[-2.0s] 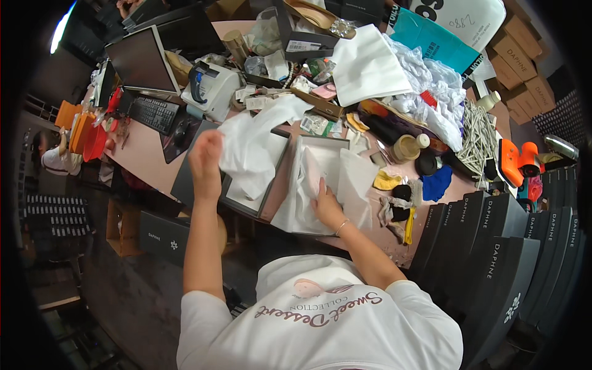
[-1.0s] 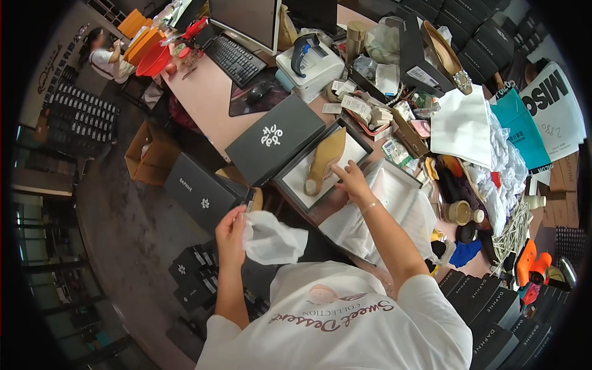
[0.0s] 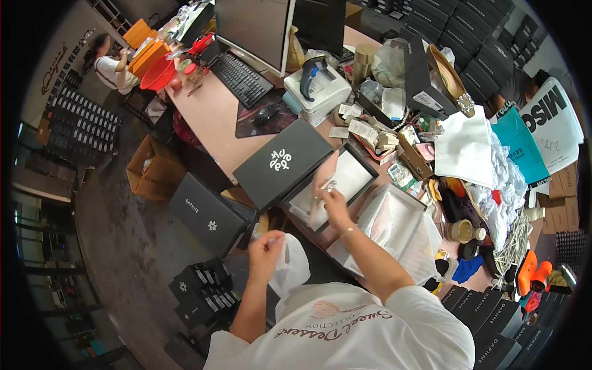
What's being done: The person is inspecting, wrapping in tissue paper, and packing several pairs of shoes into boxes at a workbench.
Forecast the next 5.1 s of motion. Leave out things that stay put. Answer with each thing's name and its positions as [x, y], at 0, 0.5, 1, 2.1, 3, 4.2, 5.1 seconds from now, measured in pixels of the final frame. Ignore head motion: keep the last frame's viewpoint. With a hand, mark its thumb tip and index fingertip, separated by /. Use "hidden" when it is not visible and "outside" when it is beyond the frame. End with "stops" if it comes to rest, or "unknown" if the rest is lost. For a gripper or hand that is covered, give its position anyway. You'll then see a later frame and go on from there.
pink high-heeled shoe with clear heel: [323, 182] [385, 250] [377, 258] [411, 219] [414, 221] [407, 251] [385, 289]
white translucent dust bag: [290, 264] [320, 215] [363, 211] [396, 221] [397, 234] [371, 228] [390, 225]
left hand: [280, 240]/[282, 234] [309, 187]/[307, 179] [338, 237]/[353, 225] [378, 279]/[379, 258] [355, 190]/[364, 187] [363, 209]/[357, 179] [365, 234]/[374, 229]
right hand: [321, 192]/[321, 193] [403, 285]/[379, 263] [390, 253]/[371, 247] [400, 254]/[408, 228] [388, 284]/[396, 263] [398, 285]/[403, 270] [405, 317]/[392, 297]

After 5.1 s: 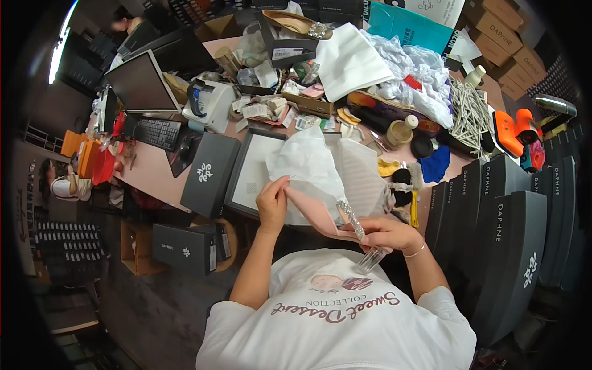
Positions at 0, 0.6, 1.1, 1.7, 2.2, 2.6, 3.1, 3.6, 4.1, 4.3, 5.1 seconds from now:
pink high-heeled shoe with clear heel: [326, 220] [309, 183] [324, 174] [318, 162] [311, 212] hidden hidden hidden hidden hidden hidden
white translucent dust bag: [307, 166] [274, 180] [312, 171] [320, 175] [313, 213] [387, 207] [378, 201] [371, 196] [362, 193] [323, 177] hidden
pink shoe in a white dust bag: hidden hidden hidden hidden [321, 161] [321, 161] [312, 169] hidden hidden hidden hidden
white foam liner sheet: [361, 176] [361, 176] [361, 176] [361, 176] [361, 176] [361, 176] [294, 195] [323, 174] [316, 181] [363, 188] [310, 179]
left hand: [283, 185]/[287, 177] [284, 214]/[288, 204] [320, 224]/[328, 215] [302, 228]/[292, 205] [281, 221]/[278, 173] [331, 232]/[333, 230] [281, 212]/[283, 210] [297, 206]/[296, 192] [311, 179]/[307, 164] [301, 176]/[296, 163] [271, 199]/[264, 190]
right hand: [365, 237]/[343, 226] [307, 208]/[304, 207] [315, 185]/[307, 174] [305, 198]/[299, 184] [344, 202]/[326, 200] [380, 202]/[389, 174] [309, 203]/[319, 188] [362, 213]/[372, 189] [374, 208]/[367, 192] [332, 188]/[320, 184] [301, 200]/[306, 167]

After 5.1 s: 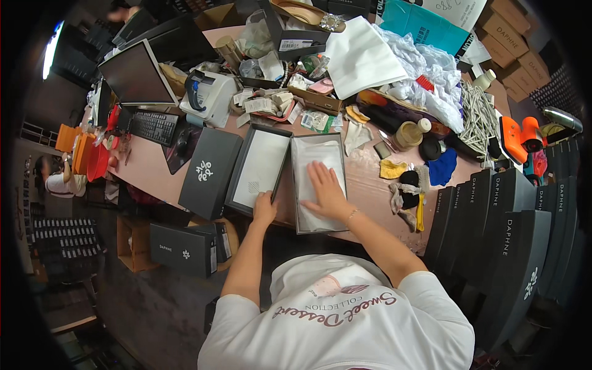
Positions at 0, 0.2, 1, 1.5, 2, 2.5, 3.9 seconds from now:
dark grey shoebox base: [319, 184] [319, 184] [315, 186] [317, 231] outside hidden hidden
dark grey Daphne shoebox lid: [259, 170] [263, 163] [315, 179] [327, 233] outside hidden hidden
dark grey shoebox base: [215, 176] [215, 176] [215, 176] [215, 176] [215, 176] [215, 176] [304, 201]
dark grey Daphne shoebox lid: [207, 172] [207, 172] [207, 172] [207, 172] [207, 172] [207, 172] [301, 189]
left hand: [275, 197]/[268, 188] [267, 202]/[262, 194] [294, 202]/[293, 200] [285, 220]/[295, 218] [315, 287]/[322, 279] [290, 233]/[291, 222] [276, 209]/[284, 211]
right hand: [308, 202]/[315, 167] [306, 203]/[310, 168] [334, 178]/[336, 177] [328, 264]/[343, 250] outside [346, 314]/[344, 310] [358, 209]/[347, 202]

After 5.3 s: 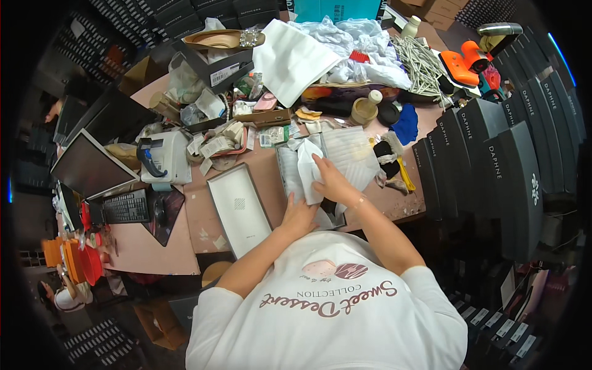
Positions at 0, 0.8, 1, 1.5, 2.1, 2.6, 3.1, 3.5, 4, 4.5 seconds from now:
white foam liner sheet: [350, 159] [276, 200] [262, 204] [247, 198] [342, 175] stops
black flat shoe with bow: hidden [294, 183] [294, 178] [299, 182] [299, 182] [295, 173] [279, 176] [294, 198] [283, 197] [322, 205]
white translucent dust bag: [310, 169] [365, 144] [379, 156] stops
white translucent dust bag: hidden [297, 192] [298, 186] [303, 191] [303, 191] [295, 179] [276, 173] [290, 196] [289, 198] [241, 181]
left hand: [316, 227]/[318, 202] [267, 220]/[263, 215] [246, 234]/[247, 230] [270, 194]/[267, 185] [275, 183]/[276, 181] [272, 189]/[260, 176] [251, 160]/[272, 152] [247, 168]/[265, 158] [220, 167]/[237, 161] [173, 167]/[174, 171]
right hand: [318, 184]/[314, 159] [365, 173]/[357, 152] [307, 215]/[295, 194] [311, 196]/[308, 178] [337, 204]/[337, 187] [300, 193]/[307, 176] [285, 205]/[285, 181] [318, 241]/[319, 204] [332, 211]/[315, 208] [338, 214]/[330, 190]

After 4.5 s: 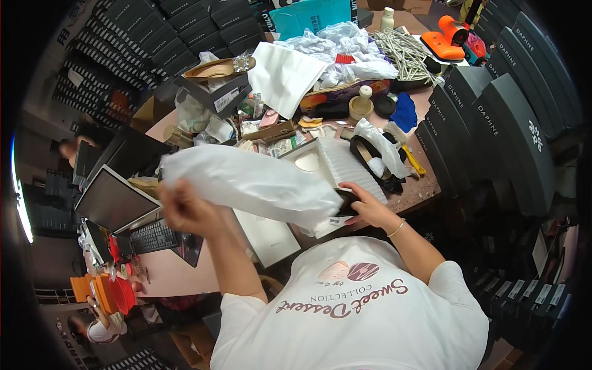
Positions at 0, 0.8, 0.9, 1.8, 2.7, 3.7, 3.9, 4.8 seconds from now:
black flat shoe with bow: [373, 164] [373, 164] [373, 164] [373, 164] [372, 164] [322, 218] [308, 214] [283, 209]
black flat shoe with bow: [333, 201] [309, 201] [305, 204] [304, 215] [268, 213] [258, 219] stops
white translucent dust bag: [250, 183] [286, 172] stops
white tissue paper wad: hidden [304, 198] [302, 193] [293, 199] [260, 201] hidden hidden hidden
white tissue paper wad: [376, 166] [376, 166] [376, 166] [376, 166] hidden hidden [306, 205] hidden
left hand: [190, 177]/[192, 182] [293, 192]/[306, 187] [292, 196]/[301, 189] [305, 223]/[296, 204] [263, 212]/[251, 208] [294, 203]/[313, 201] [299, 209]/[301, 197] [274, 207]/[287, 203]
right hand: [351, 208]/[339, 187] [315, 212]/[306, 183] [315, 200]/[306, 178] [299, 201]/[294, 178] [374, 158]/[372, 151] [318, 223]/[310, 206] [314, 219]/[305, 198] [310, 166]/[303, 162]

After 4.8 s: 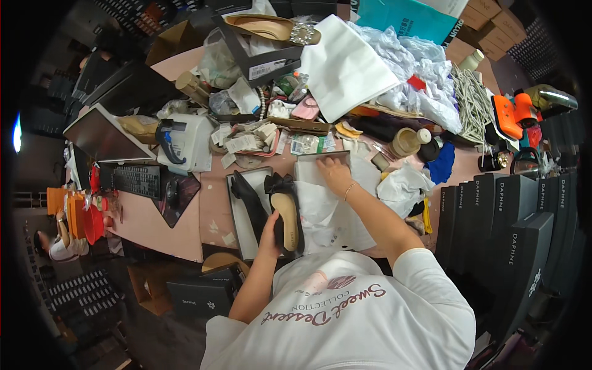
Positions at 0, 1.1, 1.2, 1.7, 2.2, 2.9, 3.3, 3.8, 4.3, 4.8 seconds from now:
black flat shoe with bow: [285, 215] [319, 234] [323, 233] [273, 226] [305, 223] [325, 230] [339, 238] [321, 280] [332, 279] [331, 273]
white tissue paper wad: hidden [320, 217] [323, 216] [266, 200] [301, 206] hidden hidden hidden hidden hidden
white tissue paper wad: hidden hidden hidden hidden [316, 219] [325, 209] [336, 202] [331, 257] [333, 261] [329, 264]
left hand: [276, 210]/[290, 207] [316, 223]/[311, 202] [320, 222]/[315, 200] [266, 211]/[269, 199] [300, 217]/[294, 196] [331, 226]/[316, 202] [329, 231]/[327, 205] [323, 253]/[310, 245] [328, 250]/[325, 246] [332, 252]/[331, 244]
right hand: [328, 174]/[322, 166] [333, 237]/[332, 228] [329, 225]/[329, 219] [333, 240]/[331, 230] [322, 216]/[332, 208] [333, 219]/[329, 206] [333, 204]/[342, 185] [329, 267]/[328, 249] [329, 274]/[329, 249] [332, 280]/[336, 245]

